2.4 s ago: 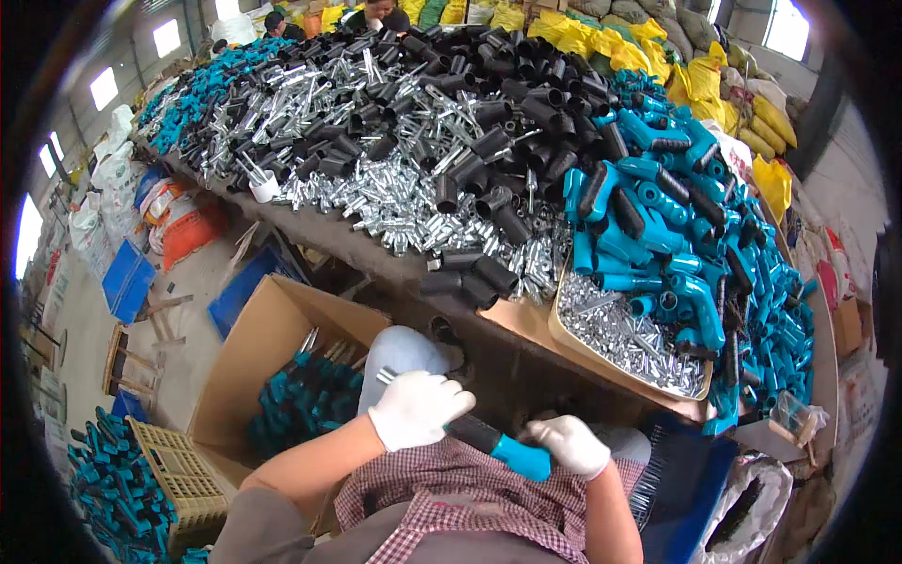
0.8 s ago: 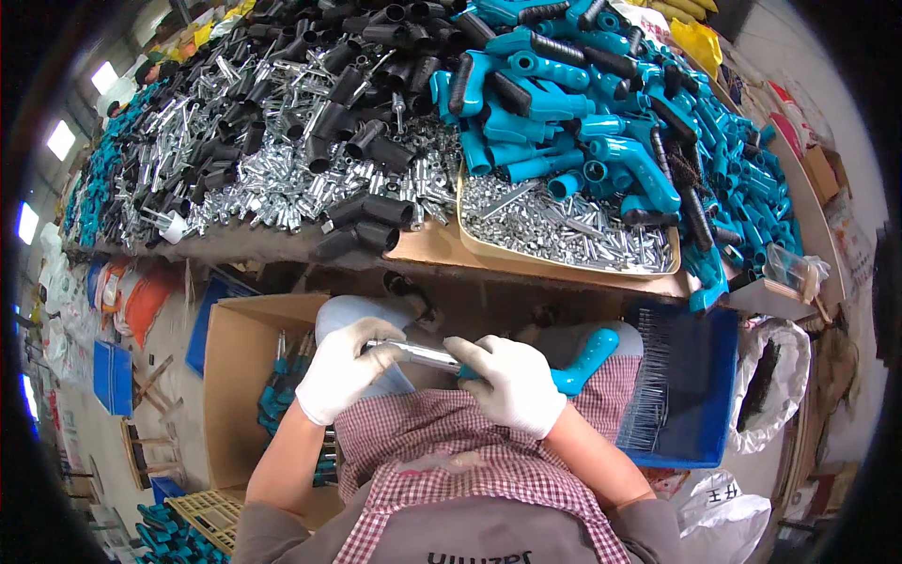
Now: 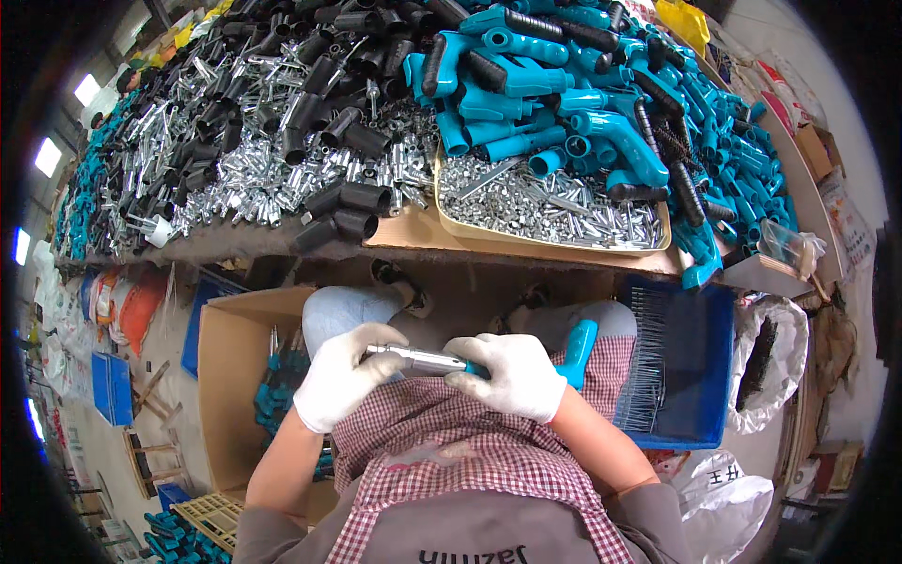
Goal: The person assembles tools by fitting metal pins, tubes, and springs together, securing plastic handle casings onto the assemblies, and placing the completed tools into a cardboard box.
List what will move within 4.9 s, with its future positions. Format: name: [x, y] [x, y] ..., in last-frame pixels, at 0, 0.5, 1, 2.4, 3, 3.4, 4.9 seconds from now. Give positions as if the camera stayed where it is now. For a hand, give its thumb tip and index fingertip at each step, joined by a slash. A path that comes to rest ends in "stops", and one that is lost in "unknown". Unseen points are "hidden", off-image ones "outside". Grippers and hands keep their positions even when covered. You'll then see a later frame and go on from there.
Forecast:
teal tool with black grip and metal barrel: [507, 371] [509, 371] [512, 368] [500, 405] [437, 363] [448, 395] [389, 355]
short metal nozzle: [385, 351] [404, 366] [384, 359] hidden hidden hidden hidden
left hand: [395, 374]/[399, 346] [401, 375]/[406, 347] [400, 380]/[399, 353] [434, 422]/[456, 389] [424, 393]/[423, 349] [448, 396]/[445, 364] [394, 374]/[383, 342]
right hand: [451, 380]/[454, 350] [460, 384]/[457, 351] [464, 382]/[463, 348] [484, 398]/[465, 396] [472, 305]/[464, 312] [456, 362]/[458, 372] [490, 323]/[490, 318]

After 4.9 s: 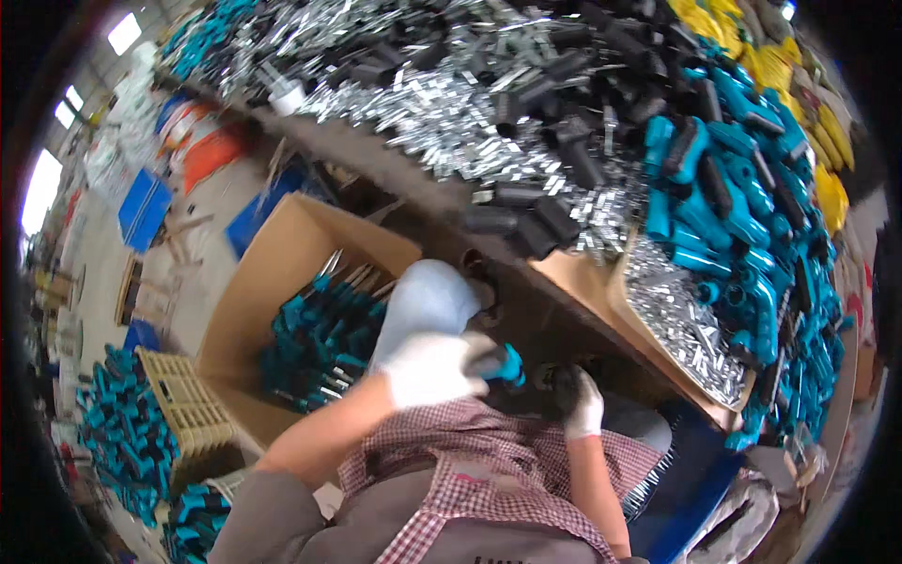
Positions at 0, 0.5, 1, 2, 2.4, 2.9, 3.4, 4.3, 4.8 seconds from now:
teal tool with black grip and metal barrel: [486, 365] [330, 305] [381, 348] hidden hidden hidden hidden hidden hidden
stepped metal tube: hidden hidden hidden hidden hidden [488, 73] [425, 75] [519, 84] [466, 55]
left hand: [481, 387]/[485, 348] [329, 331]/[324, 304] [379, 362]/[394, 345] [494, 82]/[493, 75] [525, 79]/[509, 77] [504, 74]/[457, 74] [410, 77]/[423, 78] [518, 92]/[517, 83] [464, 69]/[458, 53]
right hand: [562, 376]/[563, 371] [567, 414]/[565, 404] [561, 420]/[564, 410] [545, 390]/[537, 381] [544, 397]/[536, 388] [548, 397]/[539, 388] [544, 394]/[535, 385] [537, 396]/[527, 388] [531, 392]/[524, 386]

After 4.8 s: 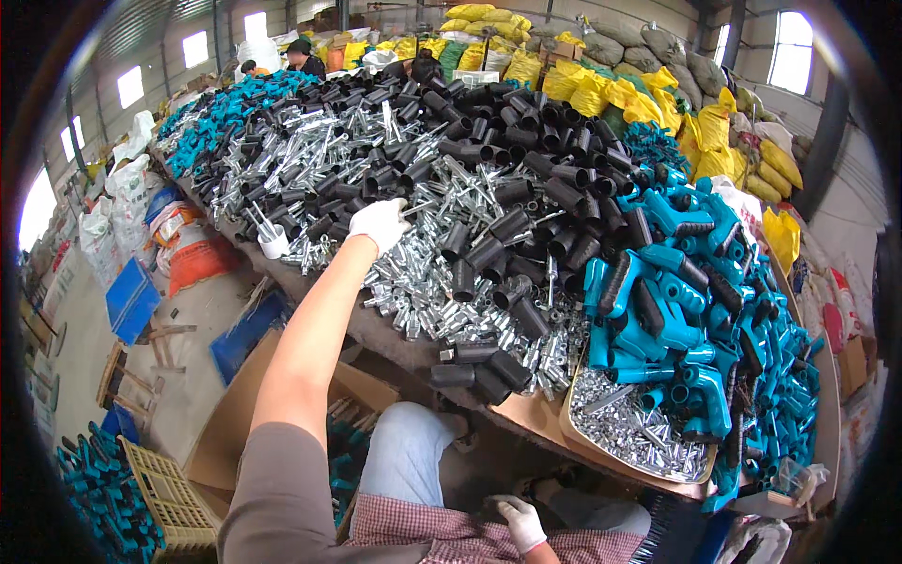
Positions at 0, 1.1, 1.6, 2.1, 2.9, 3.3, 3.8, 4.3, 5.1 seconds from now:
stepped metal tube: [410, 211] [408, 205] hidden hidden hidden [485, 474] [484, 461] [496, 485] [480, 492]
left hand: [409, 226]/[403, 210] [399, 209]/[397, 208] [420, 190]/[421, 192] [400, 198]/[398, 196] [416, 184]/[414, 183] [477, 485]/[473, 480] [496, 466]/[510, 455] [511, 497]/[518, 480] [459, 503]/[463, 484]
right hand: [498, 504]/[492, 499] [494, 503]/[488, 499] [498, 513]/[493, 501] [502, 462]/[492, 453] [512, 489]/[502, 481] [506, 496]/[486, 483] [498, 494]/[492, 485] [501, 498]/[489, 492] [529, 477]/[512, 486]

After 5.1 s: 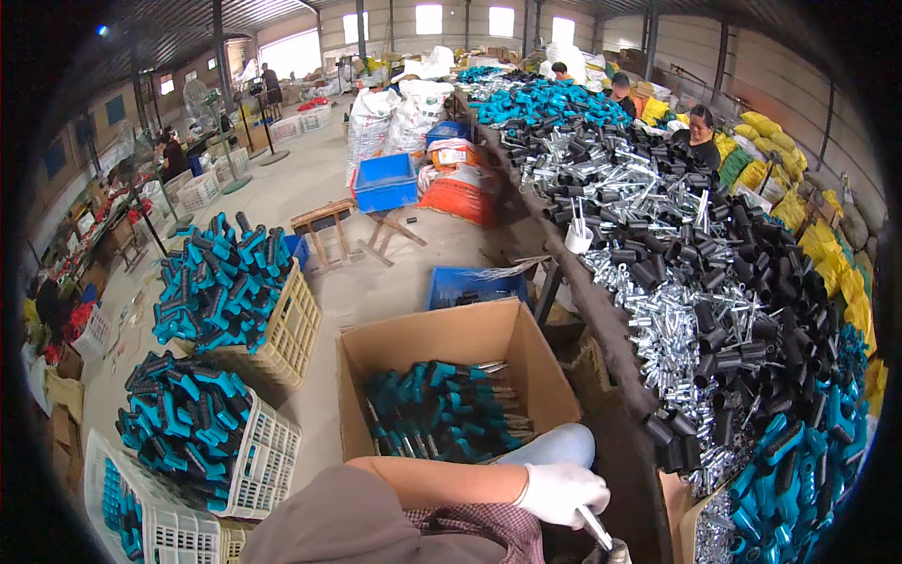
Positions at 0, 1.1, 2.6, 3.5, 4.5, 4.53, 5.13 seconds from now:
stepped metal tube: [593, 526] [587, 545] [645, 427] [717, 441] outside outside outside
left hand: [574, 523]/[586, 513] [564, 549]/[580, 538] [634, 447]/[647, 424] [691, 460]/[701, 437] outside/[597, 560] outside/[596, 560] outside
right hand: [624, 543]/[602, 542] [614, 548]/[588, 550] [610, 559]/[589, 555] [624, 563]/[619, 545] outside outside outside

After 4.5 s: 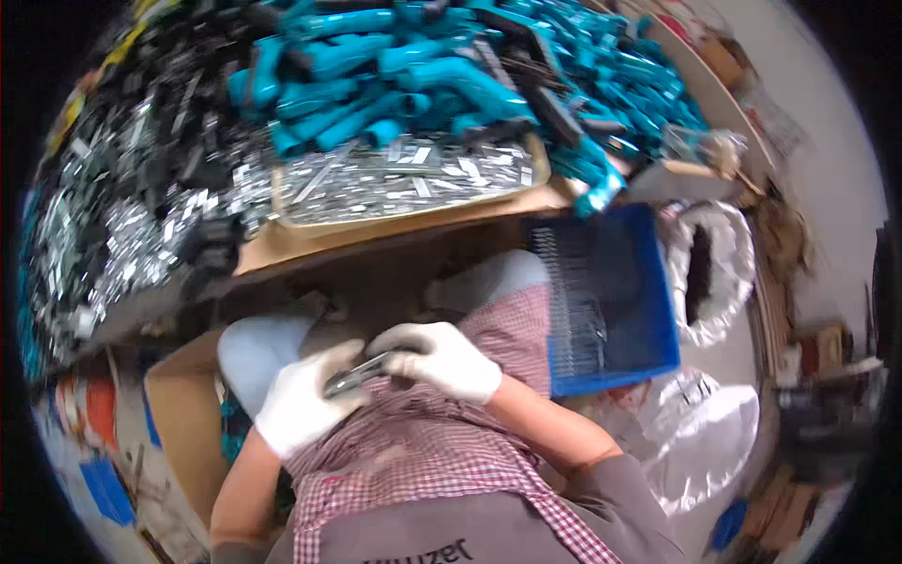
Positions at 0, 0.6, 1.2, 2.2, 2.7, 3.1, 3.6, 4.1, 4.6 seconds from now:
stepped metal tube: [358, 375] [365, 380] [369, 370] [290, 349] [294, 370] [311, 388] [331, 396] [338, 394] [344, 387]
metal coil spring: [393, 358] [397, 359] [404, 345] [305, 304] [322, 335] [345, 359] [372, 368] stops
long metal pin with thick head: hidden hidden [570, 329] [353, 357] [399, 311] [407, 326] [395, 353] [381, 364] [373, 366]
left hand: [365, 399]/[354, 346] [368, 392]/[368, 370] [365, 386]/[365, 356] [300, 374]/[278, 334] [307, 395]/[289, 356] [319, 404]/[306, 371] [338, 413]/[328, 381] [348, 413]/[340, 381] [354, 408]/[346, 376]
right hand: [386, 365]/[377, 353] [581, 306]/[580, 304] [562, 335]/[563, 336] [358, 364]/[353, 346] [423, 312]/[417, 303] [425, 324]/[420, 315] [395, 364]/[395, 347] [367, 379]/[382, 357] [381, 347]/[354, 343]

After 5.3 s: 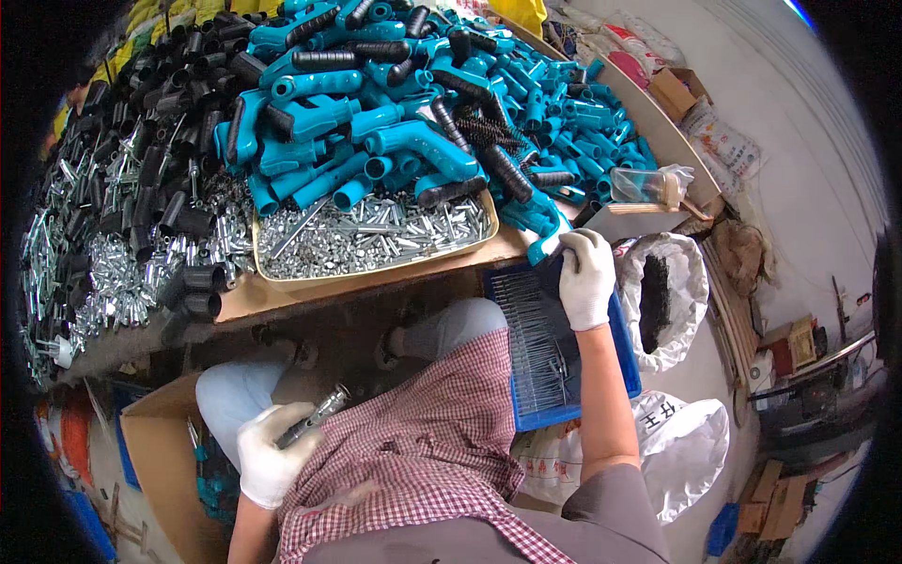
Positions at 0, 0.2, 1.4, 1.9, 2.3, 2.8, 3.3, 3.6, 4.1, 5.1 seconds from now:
stepped metal tube: [313, 417] [315, 418] [307, 393] [304, 427] [306, 438] [309, 460] hidden hidden hidden hidden
metal coil spring: [340, 395] [345, 393] [332, 365] hidden hidden hidden hidden hidden hidden hidden
teal plastic sleeve casing: hidden hidden [534, 117] [380, 363] [367, 409] [342, 441] [349, 448] [354, 419] [325, 420] [315, 437]
small metal pin: hidden hidden hidden hidden hidden hidden hidden [416, 237] [423, 239] [321, 428]
left hand: [316, 434]/[305, 412] [319, 435]/[308, 411] [315, 412]/[302, 386] [315, 446]/[298, 415] [321, 457]/[304, 419] [342, 472]/[329, 431] [365, 466]/[352, 422] [354, 452]/[337, 409] [328, 452]/[309, 414] [319, 461]/[301, 432]
right hand: [569, 248]/[566, 238] [572, 209]/[569, 203] [544, 119]/[543, 121] [394, 353]/[384, 350] [381, 426]/[370, 394] [354, 439]/[345, 417] [361, 429]/[350, 411] [414, 236]/[416, 231] [415, 246]/[416, 237] [337, 430]/[327, 423]

